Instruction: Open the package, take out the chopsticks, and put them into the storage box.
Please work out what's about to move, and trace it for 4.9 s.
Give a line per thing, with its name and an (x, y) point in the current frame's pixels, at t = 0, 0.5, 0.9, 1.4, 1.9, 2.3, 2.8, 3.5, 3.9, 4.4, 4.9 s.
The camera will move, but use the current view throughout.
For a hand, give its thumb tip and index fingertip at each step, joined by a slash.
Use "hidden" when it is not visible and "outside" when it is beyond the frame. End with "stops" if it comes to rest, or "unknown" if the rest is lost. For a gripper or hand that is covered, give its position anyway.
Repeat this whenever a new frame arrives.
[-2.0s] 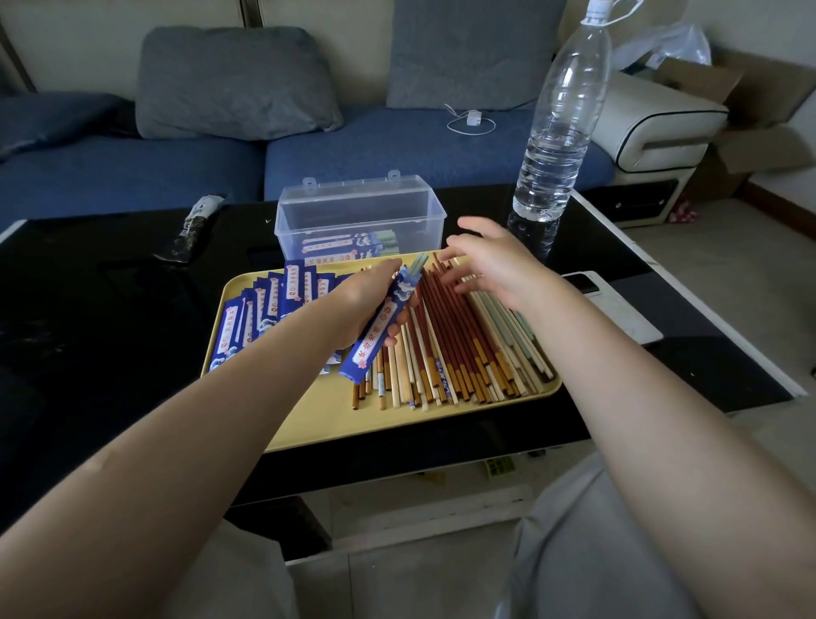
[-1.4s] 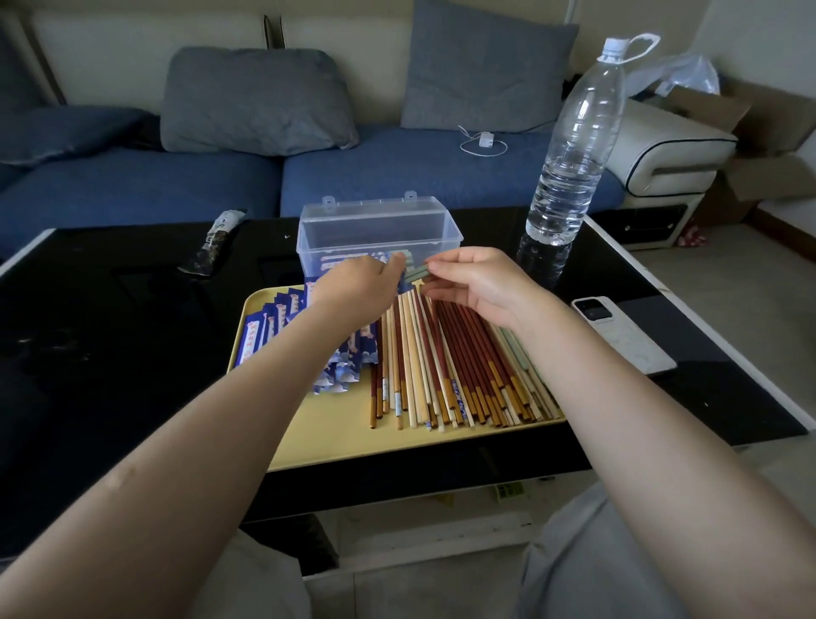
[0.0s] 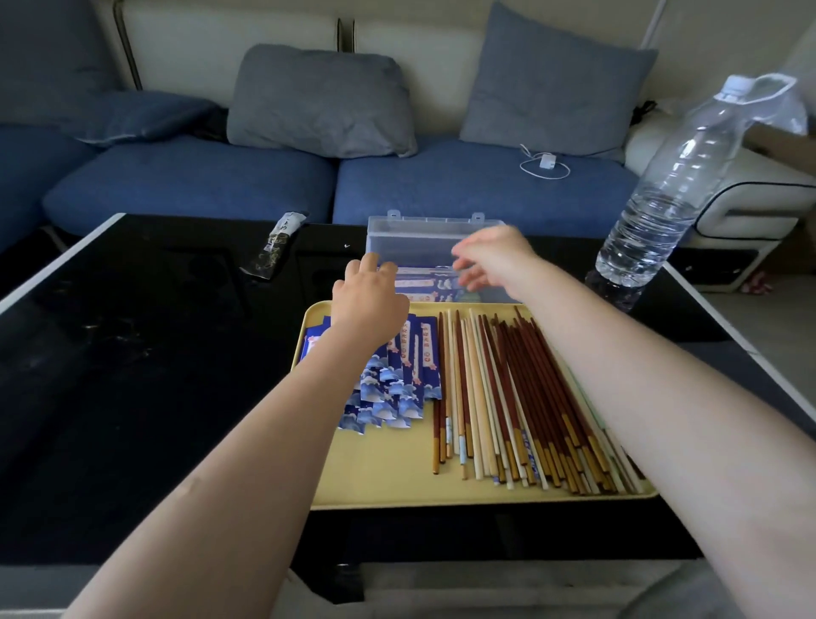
blue paper chopstick sleeve: (430, 357) (430, 357) (430, 357) (425, 354) (496, 345) (482, 369) (483, 406) (469, 398) (469, 401) (475, 400) (475, 412)
pale green chopstick: hidden hidden hidden hidden hidden hidden hidden (557, 286) (573, 307) (510, 336) (513, 349)
left hand: (395, 290)/(389, 263) (403, 321)/(400, 335) unknown
right hand: (458, 255)/(458, 256) (403, 355)/(428, 356) (397, 366)/(419, 371) (420, 345)/(436, 350) (499, 335)/(494, 339) (588, 341)/(581, 351) (580, 367)/(577, 354) (556, 306)/(549, 300) (585, 295)/(567, 306) (578, 348)/(575, 361) (588, 372)/(578, 355)

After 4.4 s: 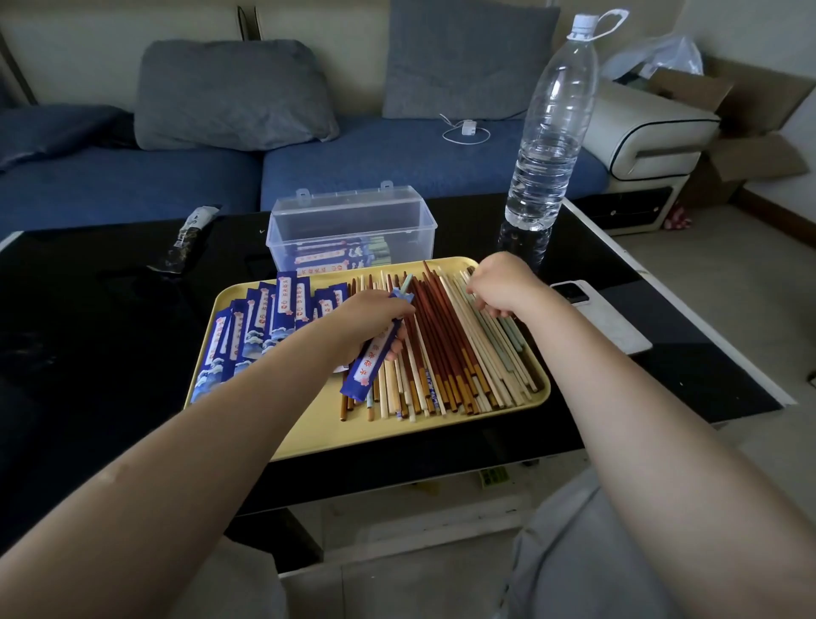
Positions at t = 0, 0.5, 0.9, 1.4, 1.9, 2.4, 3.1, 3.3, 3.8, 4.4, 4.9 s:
blue paper chopstick sleeve: (376, 348) (380, 359) (380, 359) (380, 355) (379, 351) (377, 351) (365, 339) (349, 329) (360, 205) (318, 250) (318, 250)
pale green chopstick: (405, 285) (412, 298) (410, 296) (409, 289) (418, 286) (413, 288) (407, 284) (400, 279) (424, 202) hidden hidden
pale green chopstick: hidden hidden hidden (433, 218) (454, 242) (434, 267) (411, 287) (404, 284) (426, 207) hidden hidden
left hand: (412, 311)/(407, 318) (411, 319)/(414, 330) (409, 319)/(413, 329) (406, 310)/(412, 317) (401, 301)/(417, 319) (396, 303)/(411, 317) (391, 294)/(398, 314) (383, 286)/(388, 304) (289, 255)/(277, 222) (298, 275)/(291, 240) (311, 279)/(316, 284)
right hand: (474, 287)/(474, 300) (488, 309)/(482, 297) (470, 299)/(484, 296) (442, 254)/(428, 249) (448, 244)/(435, 256) (438, 255)/(467, 223) (420, 272)/(416, 275) (412, 271)/(409, 272) (431, 204)/(430, 207) (382, 207)/(379, 213) (319, 336)/(354, 333)

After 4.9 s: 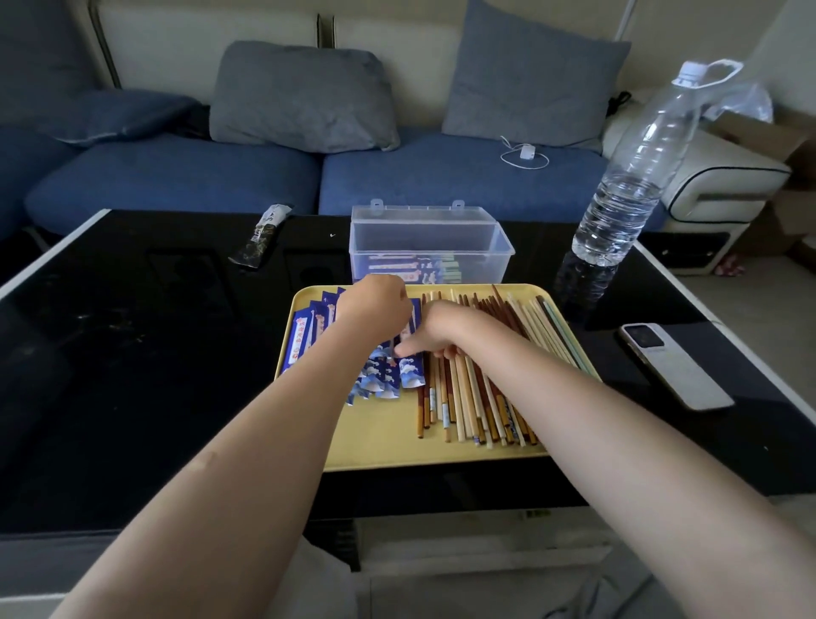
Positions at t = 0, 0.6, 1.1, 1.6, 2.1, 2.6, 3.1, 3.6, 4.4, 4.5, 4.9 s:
blue paper chopstick sleeve: (411, 348) (469, 309) (482, 344) (482, 348) (457, 348) (455, 353) (458, 355) (461, 367) stops
pale green chopstick: hidden hidden hidden hidden (550, 264) (557, 279) (493, 296) (490, 308) (485, 308) (487, 309) (501, 315)
pale green chopstick: hidden hidden hidden hidden hidden hidden hidden hidden (529, 325) (527, 301) (559, 256)
left hand: (395, 292)/(396, 297) (481, 316)/(477, 284) (510, 329)/(488, 342) (503, 331)/(488, 334) (481, 347)/(476, 338) (495, 344)/(479, 348) (491, 325)/(481, 336) (484, 335)/(484, 348) (477, 334)/(478, 334) (476, 334)/(475, 336) (478, 331)/(484, 345)
right hand: (395, 349)/(426, 350) (471, 297)/(474, 305) (585, 340)/(579, 337) (567, 340)/(568, 335) (547, 282)/(536, 272) (569, 262)/(552, 276) (585, 334)/(584, 339) (572, 337)/(565, 332) (530, 299)/(518, 291) (529, 287)/(517, 285) (549, 258)/(538, 262)

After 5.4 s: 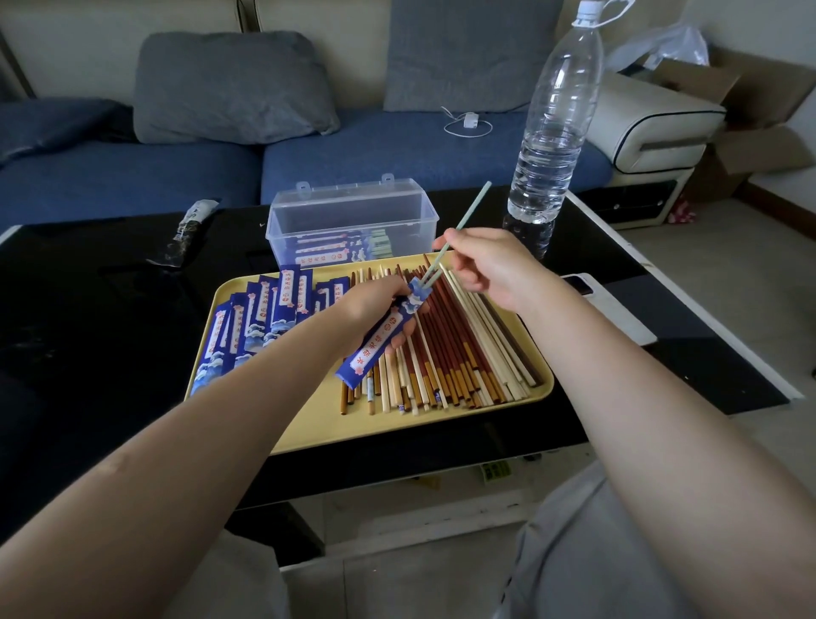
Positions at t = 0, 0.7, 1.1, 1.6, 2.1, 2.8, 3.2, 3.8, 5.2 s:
blue paper chopstick sleeve: (381, 334) (375, 332) (375, 334) (377, 288) (338, 199) (315, 248) (315, 248) hidden hidden
blue paper chopstick sleeve: hidden hidden hidden hidden (336, 316) (336, 316) (336, 316) (340, 299) (369, 295)
pale green chopstick: (433, 278) (423, 273) (431, 278) (403, 271) (403, 196) hidden hidden hidden hidden
pale green chopstick: (456, 231) (432, 243) (431, 265) (400, 266) (403, 191) hidden hidden hidden hidden
left hand: (403, 290)/(416, 315) (395, 291)/(407, 310) (403, 293)/(413, 314) (379, 269)/(381, 291) (264, 248)/(257, 230) (286, 262)/(273, 226) (295, 277)/(301, 283) (302, 285)/(313, 248) (369, 298)/(356, 302)
right hand: (448, 234)/(435, 248) (441, 255)/(438, 233) (446, 244)/(451, 232) (409, 258)/(410, 263) (406, 190)/(407, 200) (374, 206)/(380, 210) (298, 315)/(340, 319) (336, 296)/(352, 300) (381, 325)/(397, 318)

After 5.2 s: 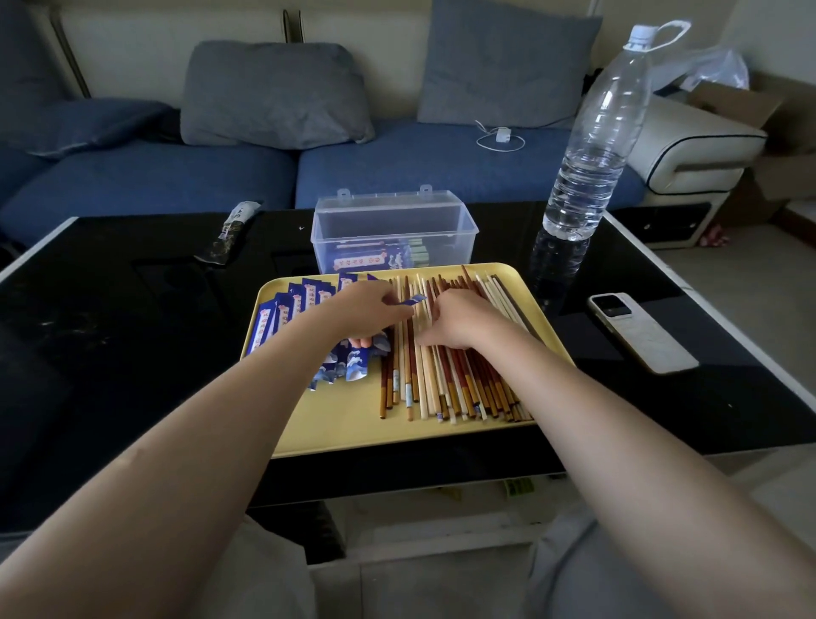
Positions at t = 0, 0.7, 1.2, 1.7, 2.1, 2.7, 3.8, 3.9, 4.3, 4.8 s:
blue paper chopstick sleeve: (408, 303) (403, 301) (402, 299) (354, 341) (353, 342) (353, 341) (382, 319) (377, 326) (379, 337) (377, 338)
light wooden chopstick: hidden hidden hidden hidden hidden hidden (479, 227) (484, 230) (513, 242) (506, 249)
left hand: (409, 305)/(395, 309) (405, 302)/(383, 319) (402, 299)/(382, 324) (398, 292)/(380, 326) (396, 293)/(378, 327) (395, 295)/(380, 326) (415, 290)/(414, 305) (406, 287)/(414, 306) (408, 302)/(417, 327) (411, 306)/(417, 331)
right hand: (419, 333)/(434, 326) (420, 331)/(431, 322) (417, 338)/(421, 330) (419, 339)/(415, 328) (413, 338)/(415, 338) (413, 338)/(414, 334) (460, 236)/(449, 237) (478, 227)/(464, 237) (526, 225)/(504, 241) (516, 234)/(496, 247)

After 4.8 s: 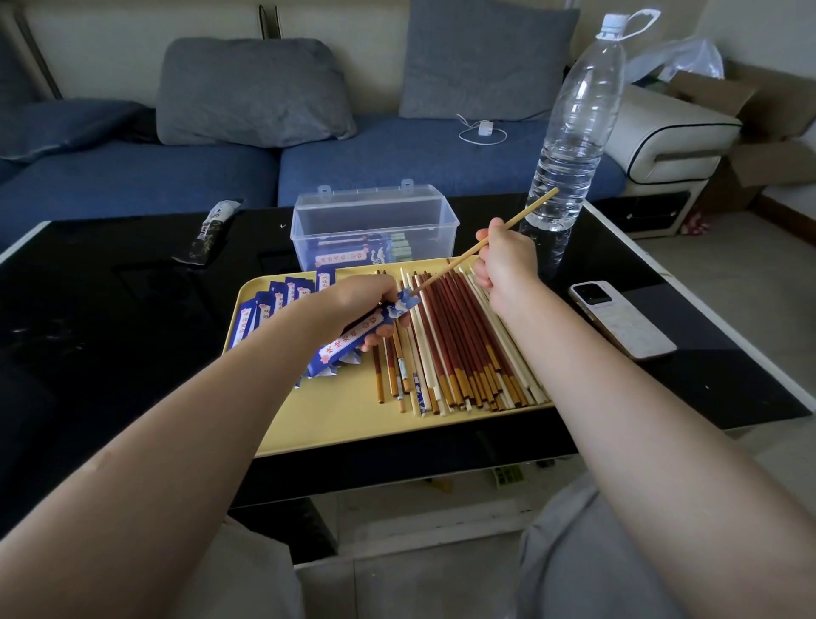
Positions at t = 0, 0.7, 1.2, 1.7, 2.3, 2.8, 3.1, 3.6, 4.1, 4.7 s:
blue paper chopstick sleeve: (360, 333) (368, 337) (342, 346) (337, 351) (337, 350) (336, 350) (336, 351) (349, 340) (360, 339) (367, 336)
light wooden chopstick: (486, 240) (433, 270) (390, 268) (388, 275) (387, 276) (383, 276) (379, 272) (402, 263) (436, 279) (439, 271)
light wooden chopstick: hidden hidden hidden hidden hidden (396, 358) (414, 344) (442, 210) (487, 234) (463, 240)
left hand: (392, 300)/(399, 325) (403, 304)/(409, 319) (377, 292)/(372, 315) (371, 297)/(365, 315) (369, 299)/(364, 315) (366, 296)/(361, 313) (368, 297)/(360, 313) (381, 295)/(382, 311) (392, 299)/(394, 321) (401, 295)/(406, 315)
right hand: (495, 225)/(476, 238) (450, 253)/(451, 233) (412, 329)/(408, 331) (411, 328)/(410, 324) (408, 334)/(406, 326) (389, 335)/(397, 337) (400, 322)/(408, 330) (437, 223)/(431, 227) (503, 210)/(483, 223) (459, 236)/(454, 239)

